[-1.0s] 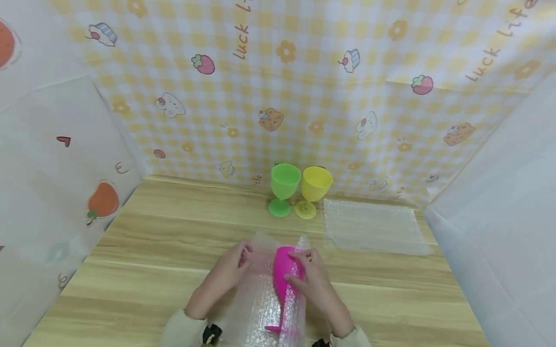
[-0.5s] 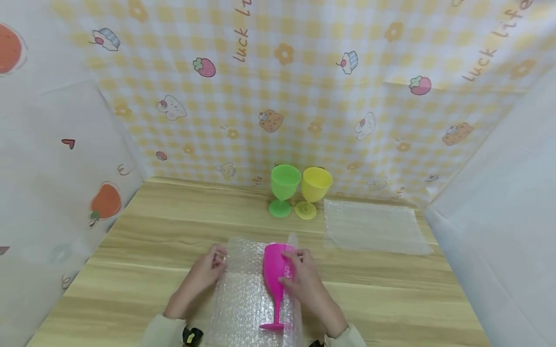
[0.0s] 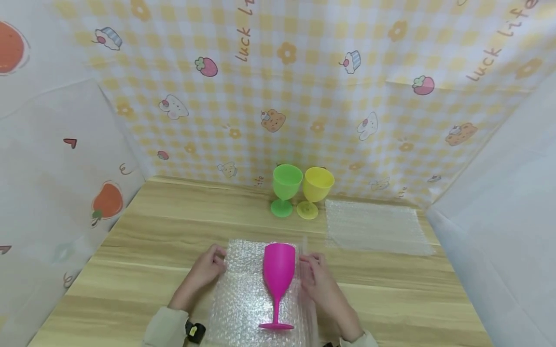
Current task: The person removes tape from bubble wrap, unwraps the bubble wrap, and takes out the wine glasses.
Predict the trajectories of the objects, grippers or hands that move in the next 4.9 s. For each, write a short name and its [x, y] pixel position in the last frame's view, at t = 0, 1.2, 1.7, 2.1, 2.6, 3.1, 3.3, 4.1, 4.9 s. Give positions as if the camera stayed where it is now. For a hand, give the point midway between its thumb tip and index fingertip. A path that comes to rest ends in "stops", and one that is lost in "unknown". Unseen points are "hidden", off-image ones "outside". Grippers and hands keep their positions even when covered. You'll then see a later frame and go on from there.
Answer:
pink plastic wine glass: [279, 278] [279, 278] [279, 278] [279, 278] [279, 278] [279, 277] [281, 277] [261, 255] [235, 214]
left hand: [220, 263] [221, 264] [223, 264] [222, 264] [232, 269] [273, 309] [277, 312] [260, 282] [236, 225]
right hand: [298, 272] [318, 283] stops

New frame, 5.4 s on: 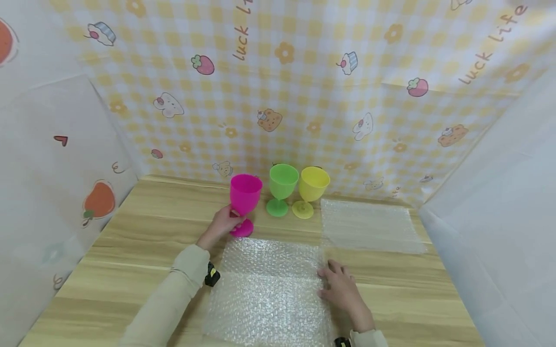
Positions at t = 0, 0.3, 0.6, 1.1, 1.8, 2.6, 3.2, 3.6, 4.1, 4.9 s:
pink plastic wine glass: [244, 202] [243, 202] [246, 199] [252, 192] [252, 186] stops
clear bubble wrap sheet: [269, 289] [269, 289] [269, 289] [269, 289] [269, 289] [269, 289] [269, 289] [270, 288] [270, 289] [284, 277]
left hand: [239, 217] [239, 215] [240, 220] [244, 226] [244, 220] [236, 223] [209, 294] [209, 305] [208, 317] [227, 305]

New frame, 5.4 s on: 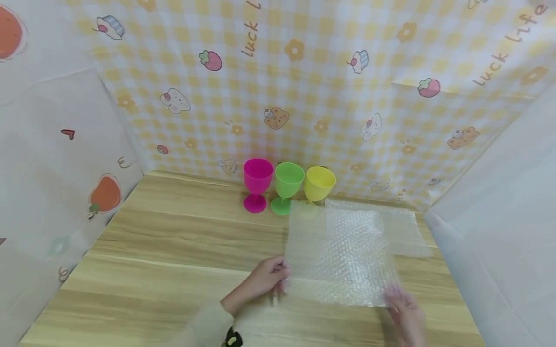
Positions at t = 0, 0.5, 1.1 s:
clear bubble wrap sheet: [339, 253] [379, 244] [376, 232]
left hand: [287, 276] [331, 261] [332, 239]

